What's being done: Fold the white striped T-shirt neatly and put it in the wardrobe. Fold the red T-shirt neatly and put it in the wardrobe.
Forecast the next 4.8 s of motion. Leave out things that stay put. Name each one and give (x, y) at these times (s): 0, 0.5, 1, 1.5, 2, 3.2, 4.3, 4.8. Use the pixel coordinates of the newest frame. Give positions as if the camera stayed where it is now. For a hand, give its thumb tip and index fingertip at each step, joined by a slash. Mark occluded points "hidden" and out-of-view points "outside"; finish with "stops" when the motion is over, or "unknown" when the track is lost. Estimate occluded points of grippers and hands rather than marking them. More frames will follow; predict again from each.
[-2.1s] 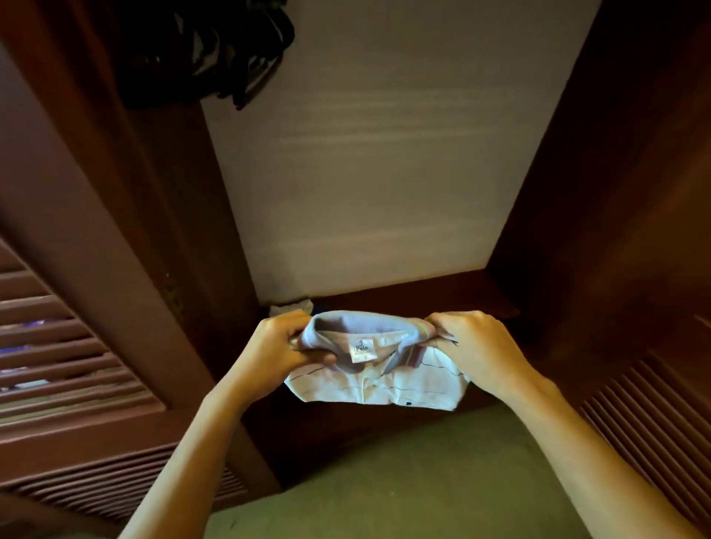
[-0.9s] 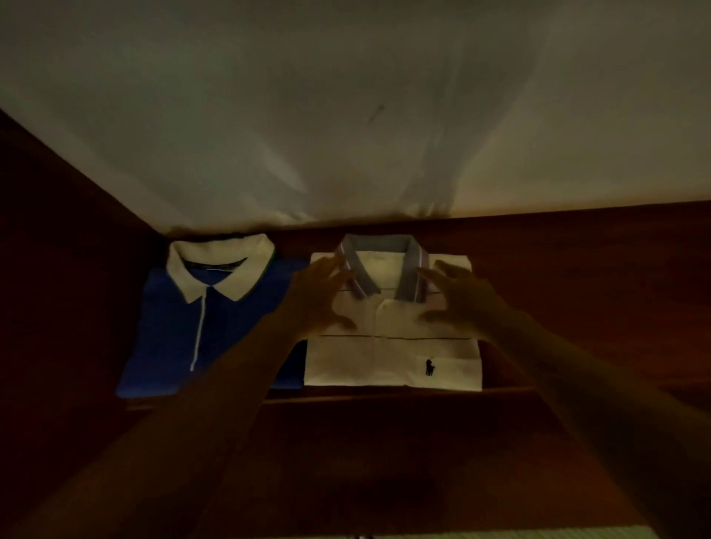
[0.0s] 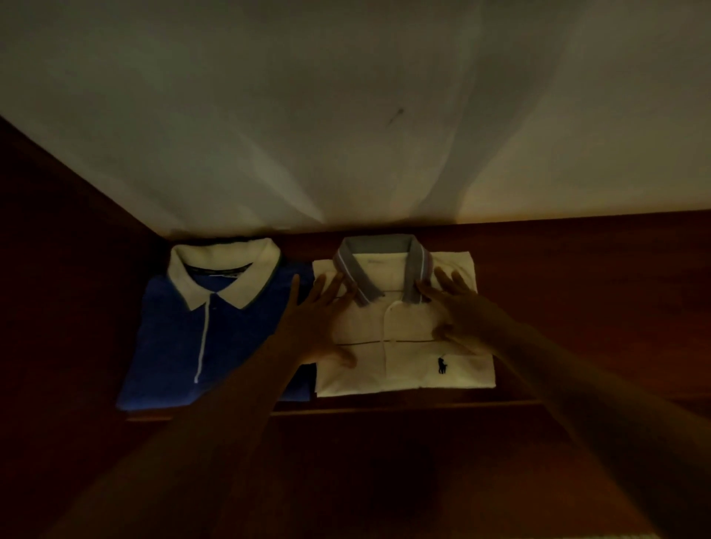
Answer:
white striped polo shirt: (398, 328) (496, 411) (496, 411) hidden hidden hidden hidden hidden
left hand: (358, 359)/(353, 280) (416, 392)/(412, 286) unknown
right hand: (434, 332)/(421, 277) outside unknown

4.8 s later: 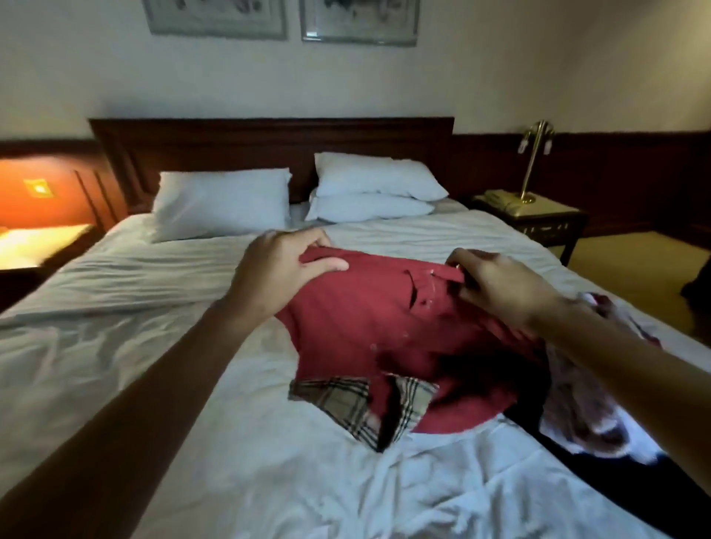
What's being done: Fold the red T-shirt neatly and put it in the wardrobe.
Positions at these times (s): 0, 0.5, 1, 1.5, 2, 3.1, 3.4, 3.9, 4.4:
red polo shirt with plaid collar: (400, 339) (287, 425) (282, 398) (217, 506) outside outside outside outside outside
left hand: (347, 263)/(327, 255) (122, 390)/(109, 401) outside (87, 274)/(102, 260) outside outside outside outside outside
right hand: (454, 288)/(451, 272) (367, 374)/(369, 384) (381, 303)/(379, 321) (389, 375)/(377, 388) outside outside outside outside outside/(412, 524)

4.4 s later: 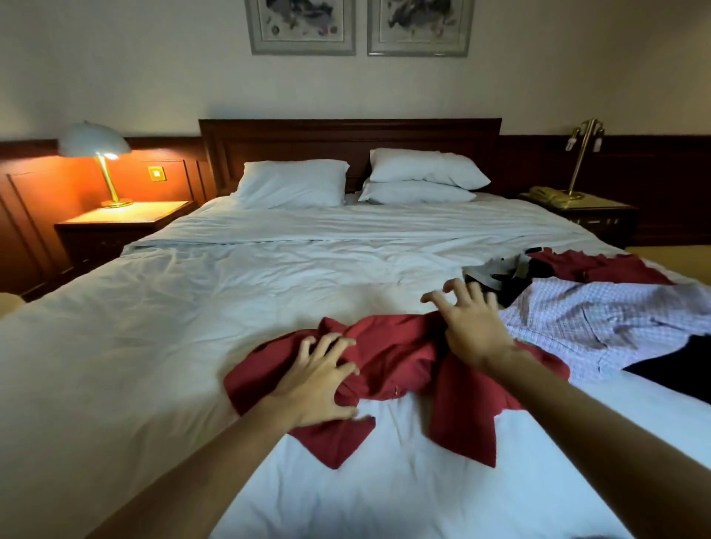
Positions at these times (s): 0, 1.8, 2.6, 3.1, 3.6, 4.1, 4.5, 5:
red polo shirt with plaid collar: (394, 356) (348, 246) (346, 248) (352, 311) (349, 365) (360, 359) (353, 359) (353, 359)
left hand: (358, 411)/(354, 378) (269, 107)/(246, 86) (250, 247)/(264, 245) (218, 341)/(231, 339) (273, 393)/(258, 392) (362, 386)/(352, 361) (364, 378)/(352, 352) (364, 374)/(353, 348)
right hand: (455, 337)/(429, 307) (453, 115)/(474, 79) (419, 245)/(415, 239) (455, 355)/(422, 353) (460, 363)/(450, 337) (509, 390)/(490, 350) (588, 289)/(581, 283) (511, 344)/(492, 321)

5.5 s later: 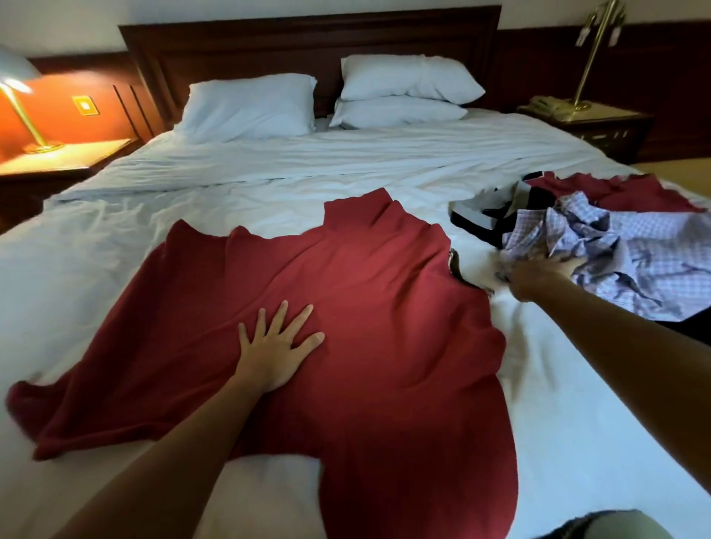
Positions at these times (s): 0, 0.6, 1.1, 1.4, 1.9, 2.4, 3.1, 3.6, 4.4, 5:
red polo shirt with plaid collar: (322, 328) (322, 328) (284, 326) (272, 335) (247, 332) (239, 319) (241, 313) (240, 311) (250, 324) (283, 324)
lilac checked shirt: (617, 256) (534, 252) stops
left hand: (321, 336)/(309, 304) (244, 369)/(241, 338) (75, 385)/(53, 391) outside (124, 348)/(114, 326) (179, 268)/(146, 242) (146, 249)/(137, 233) (132, 234)/(139, 211) (130, 281)/(124, 241) (80, 341)/(103, 304)
right hand: (518, 279)/(535, 260) (333, 370)/(348, 337) (313, 372)/(316, 339) (307, 369)/(317, 338) (241, 345)/(267, 311) (251, 276)/(260, 250) (242, 268)/(251, 247) (244, 269)/(252, 251) (244, 271)/(254, 249) (228, 316)/(238, 291)

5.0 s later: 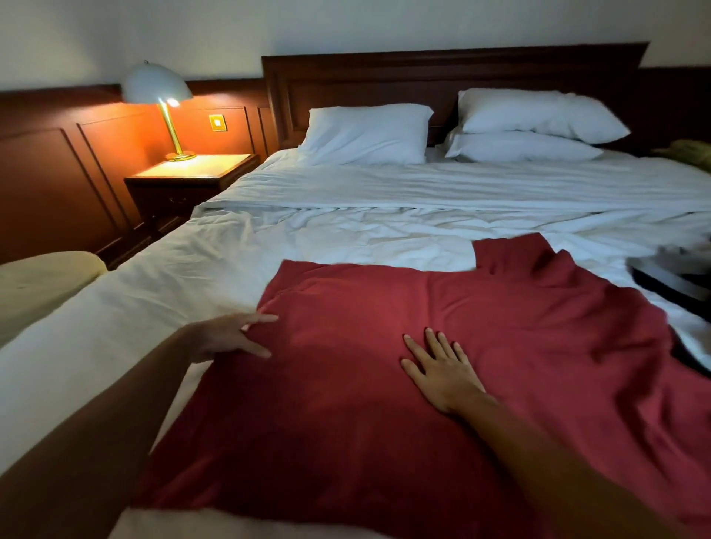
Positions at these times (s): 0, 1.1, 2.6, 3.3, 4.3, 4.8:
red polo shirt with plaid collar: (405, 378) (405, 378) (405, 378) (449, 373) (435, 380) (435, 380)
left hand: (267, 364)/(279, 325) (442, 472)/(422, 415) (485, 458)/(460, 407) (478, 457)/(461, 411) (393, 457)/(375, 408) (334, 427)/(313, 374)
right hand: (404, 361)/(408, 332) (545, 485)/(535, 434) outside/(591, 503) outside outside (527, 440)/(503, 381)

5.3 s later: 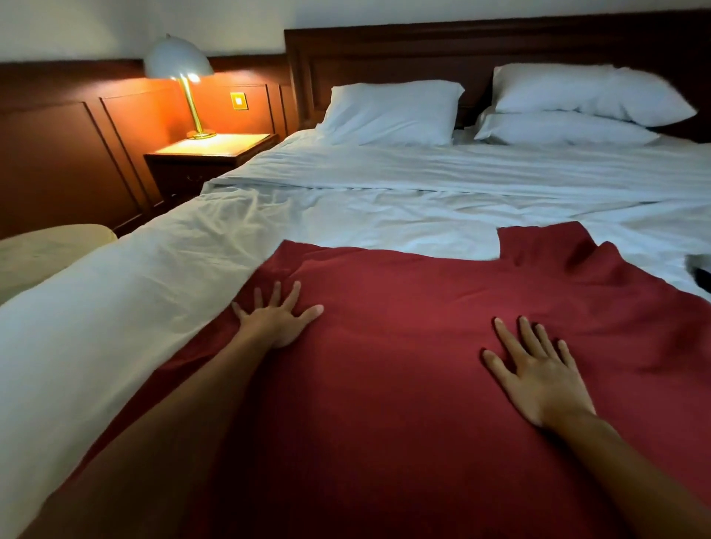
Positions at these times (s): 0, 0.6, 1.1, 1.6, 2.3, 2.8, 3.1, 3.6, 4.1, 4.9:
red polo shirt with plaid collar: (417, 383) (396, 369) (432, 371) (432, 371) (447, 356) (434, 369) stops
left hand: (321, 306)/(296, 284) (269, 252)/(272, 236) (365, 260)/(350, 246) (561, 278)/(543, 260) (582, 245)/(585, 230) (564, 252)/(557, 232) (487, 320)/(483, 291) (385, 344)/(374, 311) (380, 418)/(357, 355) outside/(418, 516)
right hand: (490, 353)/(503, 315) (471, 310)/(483, 280) (521, 300)/(532, 276) (602, 298)/(623, 278) (629, 292)/(631, 272) (616, 292)/(624, 275) (609, 304)/(617, 282) (608, 371)/(621, 344) (631, 463)/(663, 427) outside

